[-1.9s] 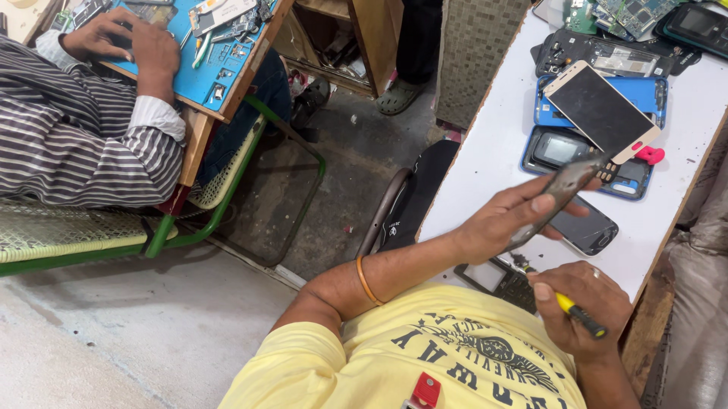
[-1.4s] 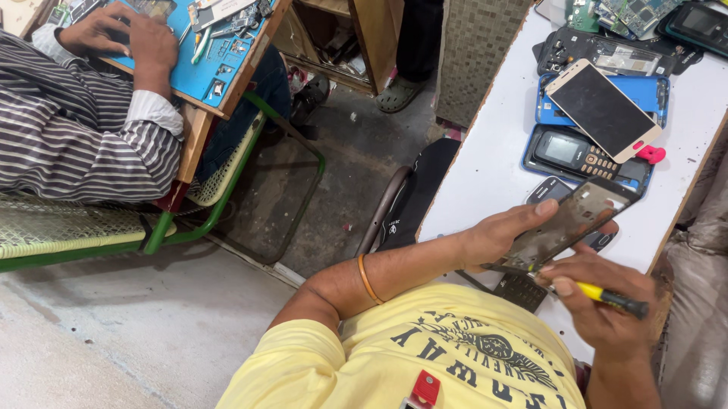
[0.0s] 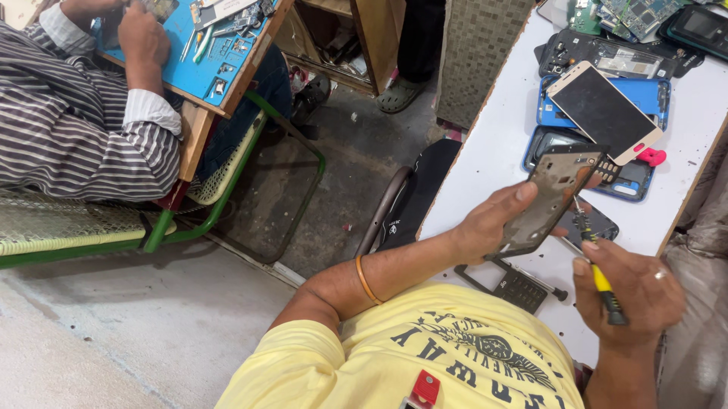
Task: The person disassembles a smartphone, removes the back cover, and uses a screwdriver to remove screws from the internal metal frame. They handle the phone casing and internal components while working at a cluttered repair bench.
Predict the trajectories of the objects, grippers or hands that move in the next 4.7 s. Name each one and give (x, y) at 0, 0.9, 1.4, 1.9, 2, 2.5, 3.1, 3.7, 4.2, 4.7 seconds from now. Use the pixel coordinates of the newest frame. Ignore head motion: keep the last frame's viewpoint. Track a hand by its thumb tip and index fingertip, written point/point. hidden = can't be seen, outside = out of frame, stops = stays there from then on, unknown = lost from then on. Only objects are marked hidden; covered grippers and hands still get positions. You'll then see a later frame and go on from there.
black smartphone metal mid-frame: (548, 199) (562, 211) (569, 233) (569, 230) (563, 227) (563, 217) (562, 261) (583, 268) (570, 238) (540, 192)
yellow and black screwdriver: (597, 270) (565, 288) (633, 277) (654, 275) (650, 273) (710, 270) (667, 266) (696, 264) (708, 258) (669, 269)
left hand: (528, 185)/(571, 191) (546, 197)/(590, 197) (558, 211)/(585, 245) (554, 205)/(594, 236) (549, 202)/(594, 224) (553, 218)/(587, 206) (561, 244)/(592, 264) (553, 263)/(586, 291) (532, 243)/(582, 257) (497, 195)/(564, 214)
right hand: (583, 258)/(592, 248) (541, 271)/(539, 269) (607, 269)/(595, 266) (627, 261)/(637, 251) (629, 260)/(640, 251) (700, 272)/(691, 252) (642, 260)/(645, 258) (679, 272)/(669, 269) (703, 277)/(676, 253) (661, 275)/(660, 244)

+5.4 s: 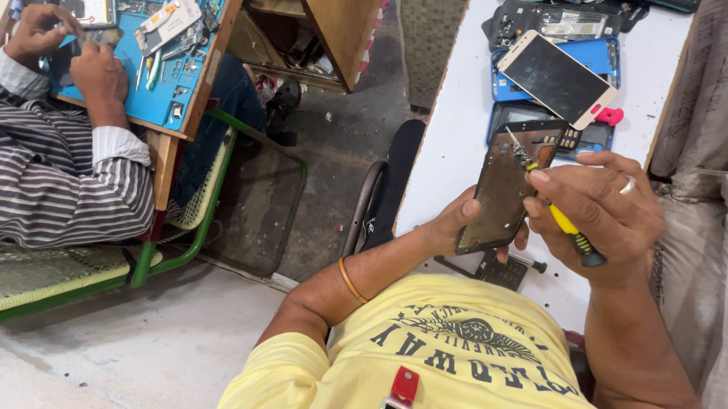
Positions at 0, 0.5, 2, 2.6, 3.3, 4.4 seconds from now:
black smartphone metal mid-frame: (508, 186) (508, 180) (483, 133) (488, 138) (487, 137) (472, 138)
yellow and black screwdriver: (556, 210) (599, 199) (521, 260) (518, 264) (510, 265) (514, 270)
left hand: (467, 201)/(529, 194) (470, 205)/(534, 184) (434, 135)/(518, 142) (433, 134)/(525, 146) (433, 138)/(521, 146) (422, 131)/(511, 137)
right hand: (527, 197)/(540, 181) (577, 182)/(584, 162) (500, 246)/(496, 236) (494, 253)/(491, 240) (488, 250)/(484, 239) (495, 254)/(495, 243)

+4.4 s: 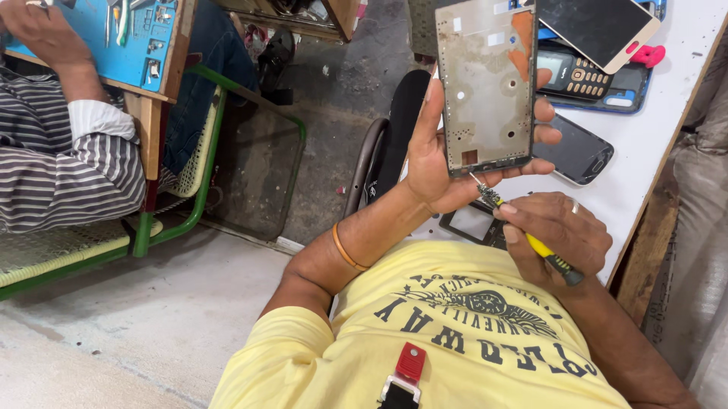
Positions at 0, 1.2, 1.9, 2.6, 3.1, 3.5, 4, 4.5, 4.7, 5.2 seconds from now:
black smartphone metal mid-frame: (487, 84) (492, 93) (524, 100) (509, 101) (511, 101) (510, 110) (577, 121) (564, 157) (559, 150) (534, 118)
yellow and black screwdriver: (530, 237) (571, 186) (581, 186) (589, 189) (551, 219) (547, 215) (623, 219) (675, 197) (679, 187) (579, 207)
left hand: (426, 77)/(533, 82) (511, 116)/(472, 76) (522, 134)/(485, 93) (521, 127)/(480, 77) (557, 167)/(500, 67) (513, 134)/(537, 94) (543, 178)/(574, 130) (537, 197)/(579, 166) (530, 205)/(576, 145) (530, 192)/(541, 83)
right hand: (509, 219)/(509, 208) (543, 178)/(559, 167) (551, 173)/(566, 164) (554, 183)/(576, 170) (515, 200)/(542, 193) (513, 220)/(536, 193) (632, 217)/(609, 202) (668, 202)/(658, 185) (660, 193)/(657, 177) (559, 188)/(561, 187)

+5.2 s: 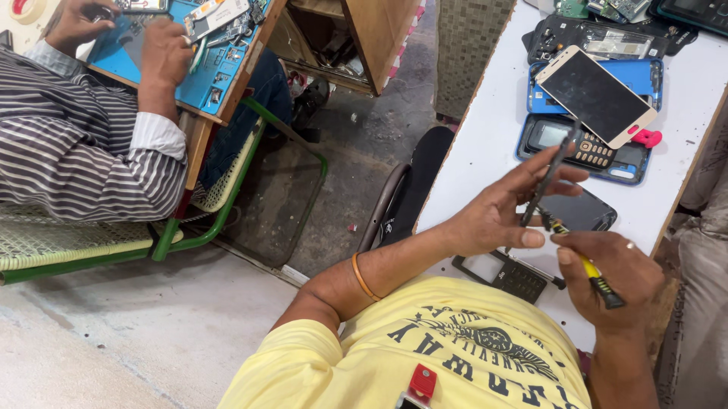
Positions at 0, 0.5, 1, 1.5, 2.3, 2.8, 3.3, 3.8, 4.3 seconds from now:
black smartphone metal mid-frame: (548, 180) (556, 185) (577, 222) (547, 187) (504, 150) (513, 157) (536, 176) (539, 181) (556, 201)
yellow and black screwdriver: (584, 262) (565, 287) (684, 255) (615, 259) (611, 271) (633, 268) (634, 226) (623, 229) (591, 241)
left hand: (542, 243)/(555, 152) (534, 202)/(572, 184) (548, 219)/(585, 240) (512, 177)/(573, 189) (448, 138)/(539, 151) (456, 146)/(548, 159) (476, 162)/(570, 182) (481, 170)/(573, 190) (507, 191)/(565, 210)
right hand: (567, 244)/(567, 243) (542, 273)/(534, 268) (671, 263)/(651, 254) (596, 248)/(601, 243) (599, 274)/(590, 252) (651, 281)/(619, 251) (613, 237)/(632, 203) (600, 232)/(621, 204) (574, 247)/(589, 219)

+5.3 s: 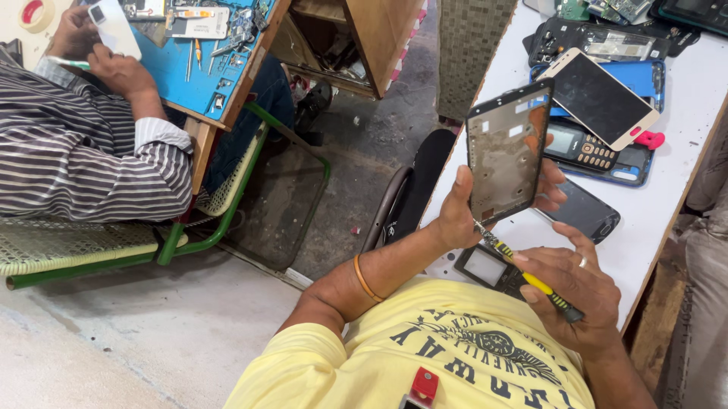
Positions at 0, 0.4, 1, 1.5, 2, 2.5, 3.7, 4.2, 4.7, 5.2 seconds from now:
black smartphone metal mid-frame: (507, 153) (502, 146) (503, 148) (509, 143) (531, 166) (571, 208) (583, 179) (541, 174) (511, 159) (513, 162)
yellow and black screwdriver: (532, 278) (548, 280) (577, 272) (580, 274) (587, 247) (654, 245) (631, 260) (580, 269) (559, 275) (599, 262)
left hand: (454, 167)/(538, 148) (447, 157)/(538, 142) (449, 154)/(538, 142) (461, 153)/(541, 141) (481, 156)/(557, 166) (524, 196)/(590, 212) (549, 209)/(572, 179) (510, 187)/(559, 170) (472, 179)/(538, 152) (466, 168)/(544, 155)
right hand: (519, 286)/(523, 262) (536, 288)/(535, 263) (565, 275)/(569, 258) (566, 272)/(571, 260) (569, 250)/(580, 234) (632, 247)/(645, 227) (617, 271)/(618, 247) (579, 281)/(568, 257) (561, 281)/(546, 262) (603, 262)/(587, 253)

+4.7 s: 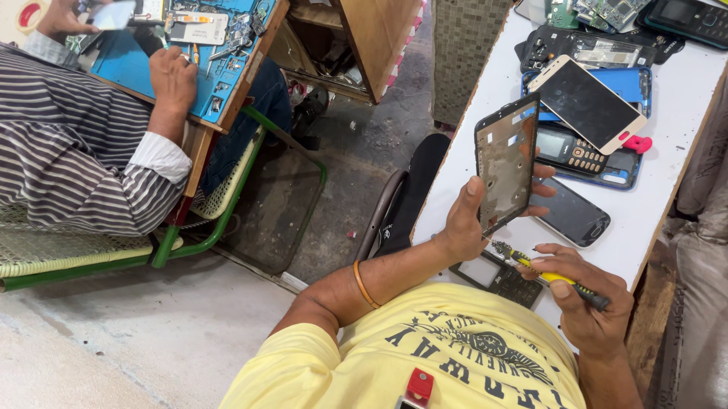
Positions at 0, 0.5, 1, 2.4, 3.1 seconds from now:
black smartphone metal mid-frame: (506, 164) (508, 166) (522, 172) (561, 212) (573, 217)
yellow and black screwdriver: (553, 277) (591, 265) (591, 254) (664, 265) (612, 249)
left hand: (468, 182)/(532, 157) (463, 171)/(538, 160) (480, 171)/(548, 165) (517, 192)/(582, 211) (532, 189)/(562, 225)
right hand: (555, 283)/(540, 265) (596, 265)/(580, 256) (583, 253)/(586, 246) (663, 284)/(668, 256) (612, 252)/(602, 236)

